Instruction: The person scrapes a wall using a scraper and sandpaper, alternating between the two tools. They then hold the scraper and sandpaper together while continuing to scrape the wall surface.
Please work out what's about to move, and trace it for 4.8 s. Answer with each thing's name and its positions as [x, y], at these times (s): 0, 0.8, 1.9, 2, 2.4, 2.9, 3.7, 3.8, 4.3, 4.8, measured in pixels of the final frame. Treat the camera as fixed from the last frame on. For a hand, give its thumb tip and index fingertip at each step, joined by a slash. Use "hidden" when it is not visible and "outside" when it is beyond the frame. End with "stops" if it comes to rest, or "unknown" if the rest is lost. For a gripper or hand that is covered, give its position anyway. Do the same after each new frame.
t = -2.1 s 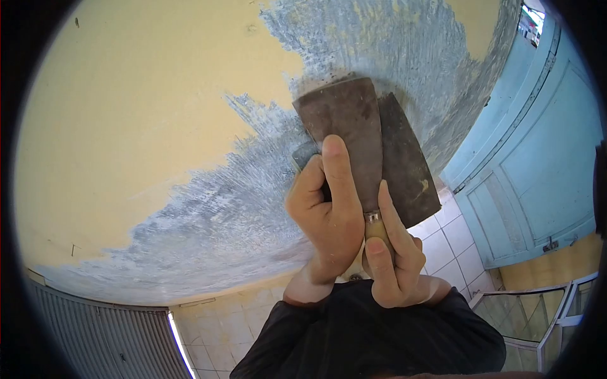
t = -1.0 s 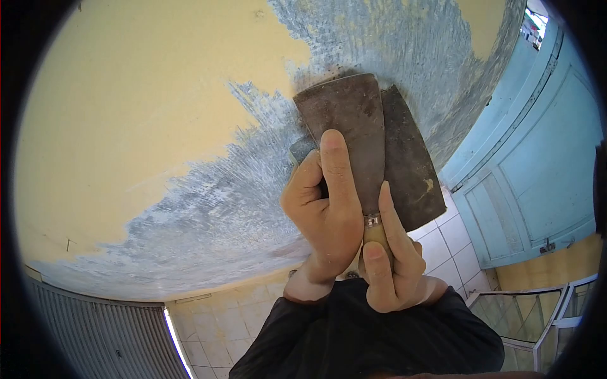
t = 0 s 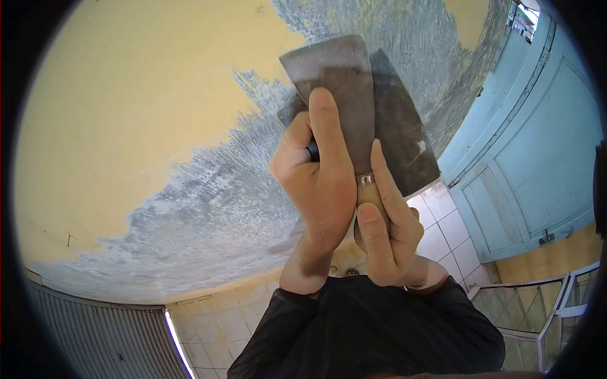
metal scraper with wooden handle: [354, 118] [351, 122] [353, 120] [354, 124] [368, 118] [374, 97] [370, 92] [371, 103] [368, 109] [368, 93]
dark rectangular sandpaper pad: [391, 131] [386, 130] [386, 125] [388, 129] [403, 127] [409, 109] [407, 99] [407, 112] [403, 117] [405, 99]
left hand: [319, 101]/[337, 144] [317, 104]/[336, 147] [321, 102]/[338, 145] [319, 103]/[336, 145] [340, 97]/[349, 147] [343, 82]/[354, 133] [334, 72]/[353, 118] [338, 78]/[355, 123] [337, 90]/[362, 125] [334, 75]/[356, 118]
right hand: [371, 211]/[370, 157] [372, 212]/[372, 155] [374, 206]/[369, 157] [377, 208]/[370, 160] [396, 209]/[393, 153] [396, 200]/[396, 140] [391, 190]/[387, 138] [391, 197]/[386, 146] [387, 196]/[382, 149] [390, 189]/[383, 141]

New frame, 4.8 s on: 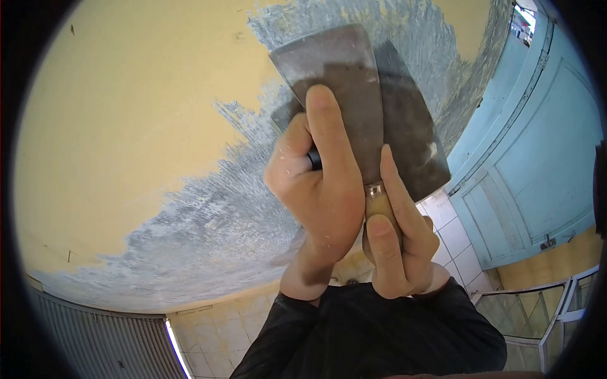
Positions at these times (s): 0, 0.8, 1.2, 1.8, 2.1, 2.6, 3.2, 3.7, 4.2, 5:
metal scraper with wooden handle: [359, 121] [357, 127] [353, 131] [360, 133] [362, 160] [344, 201] [402, 159] [447, 89] [452, 86] [449, 79]
dark rectangular sandpaper pad: [398, 128] [398, 134] [394, 138] [398, 145] [396, 173] [371, 212] [335, 243] [348, 250] [298, 243] [297, 247]
left hand: [321, 105]/[347, 149] [314, 113]/[341, 155] [311, 116]/[346, 153] [329, 119]/[349, 161] [332, 153]/[342, 189] [326, 203]/[329, 225] [337, 256]/[336, 253] [347, 258]/[346, 254] [296, 237]/[294, 246] [292, 230]/[290, 243]
right hand: [382, 223]/[376, 170] [378, 229]/[375, 177] [378, 231]/[376, 177] [383, 228]/[378, 177] [379, 241]/[379, 197] [363, 261]/[369, 219] [415, 222]/[413, 198] [487, 170]/[467, 127] [488, 182]/[471, 133] [491, 180]/[473, 128]

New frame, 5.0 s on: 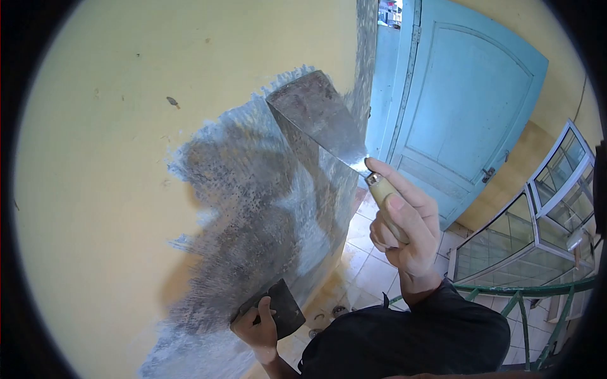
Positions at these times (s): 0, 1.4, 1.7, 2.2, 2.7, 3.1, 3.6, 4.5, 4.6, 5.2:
metal scraper with wooden handle: [337, 135] [340, 143] [332, 135] [341, 123] [339, 126] [342, 126] [337, 131] [341, 130] stops
right hand: [398, 198]/[370, 164] [396, 193]/[362, 164] [391, 190]/[361, 162] [397, 179]/[369, 147] [394, 179]/[366, 150] [394, 182]/[368, 149] [394, 190]/[368, 157] [391, 185]/[364, 153] [392, 186]/[364, 156] [396, 179]/[366, 150]

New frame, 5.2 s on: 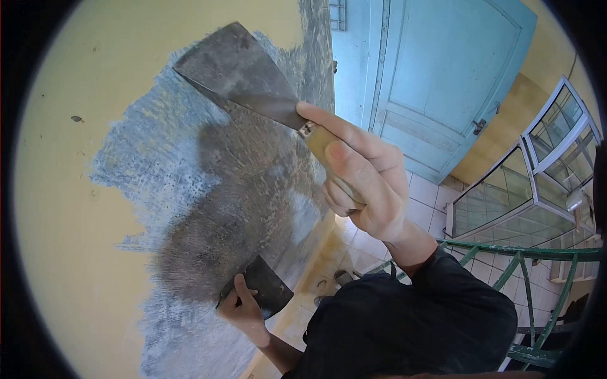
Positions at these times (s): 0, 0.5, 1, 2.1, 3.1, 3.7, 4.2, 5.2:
metal scraper with wooden handle: [264, 93] [257, 84] [256, 85] [254, 96] [252, 99] [248, 104] stops
right hand: [340, 138]/[302, 106] [338, 139]/[300, 108] [335, 140]/[296, 108] [331, 153]/[302, 113] [333, 159]/[300, 117] [328, 165]/[294, 124] [325, 160]/[295, 118] [324, 167]/[291, 125]

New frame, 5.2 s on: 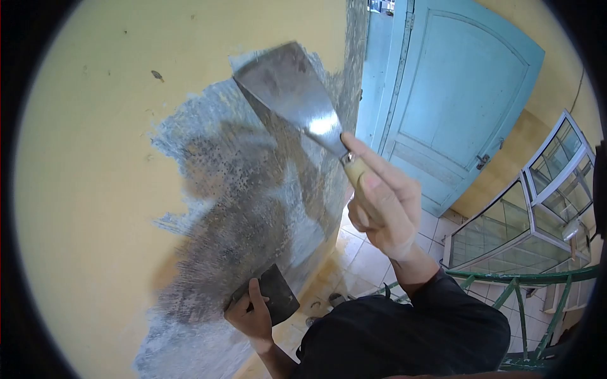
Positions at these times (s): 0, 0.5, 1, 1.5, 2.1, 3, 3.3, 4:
metal scraper with wooden handle: [313, 114] [308, 112] [302, 92] [310, 113] [358, 63] [296, 244] [313, 274] [340, 228]
dark rectangular sandpaper pad: [269, 296] [269, 295] [270, 295] [269, 296] [293, 284] [283, 299] [299, 297] [348, 245]
left hand: [252, 282]/[261, 295] [251, 281]/[262, 296] [254, 282]/[263, 296] [252, 283]/[261, 296] [296, 287]/[288, 291] [292, 309]/[283, 303] [299, 302]/[293, 295] [328, 236]/[326, 250]
right hand: [373, 175]/[346, 138] [369, 172]/[343, 138] [368, 161]/[342, 122] [367, 178]/[345, 140] [408, 130]/[374, 108] [346, 257]/[323, 250] [358, 282]/[343, 276] [380, 225]/[366, 227]

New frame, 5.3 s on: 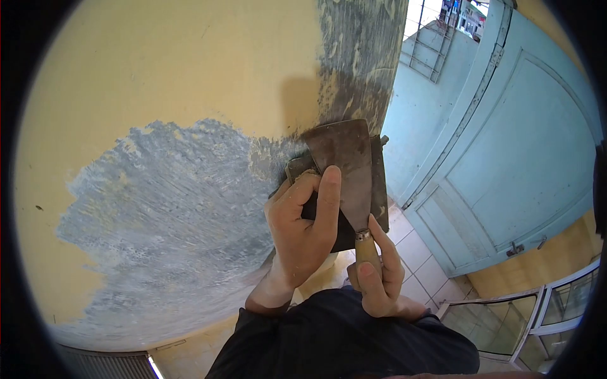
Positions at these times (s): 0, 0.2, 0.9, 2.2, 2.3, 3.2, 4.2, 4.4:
metal scraper with wooden handle: [352, 188] [350, 187] [357, 176] [354, 182] [353, 184] [357, 175] stops
dark rectangular sandpaper pad: [377, 197] [377, 193] [388, 174] [385, 179] [384, 181] [388, 172] stops
left hand: [334, 175]/[326, 198] [331, 173]/[324, 197] [333, 163]/[336, 199] [333, 167]/[331, 195] [333, 169]/[332, 197] [336, 165]/[334, 191] stops
right hand: [365, 267]/[369, 222] [364, 265]/[366, 222] [373, 256]/[375, 211] [359, 264]/[363, 221] [359, 264]/[364, 222] [365, 259]/[368, 215] stops

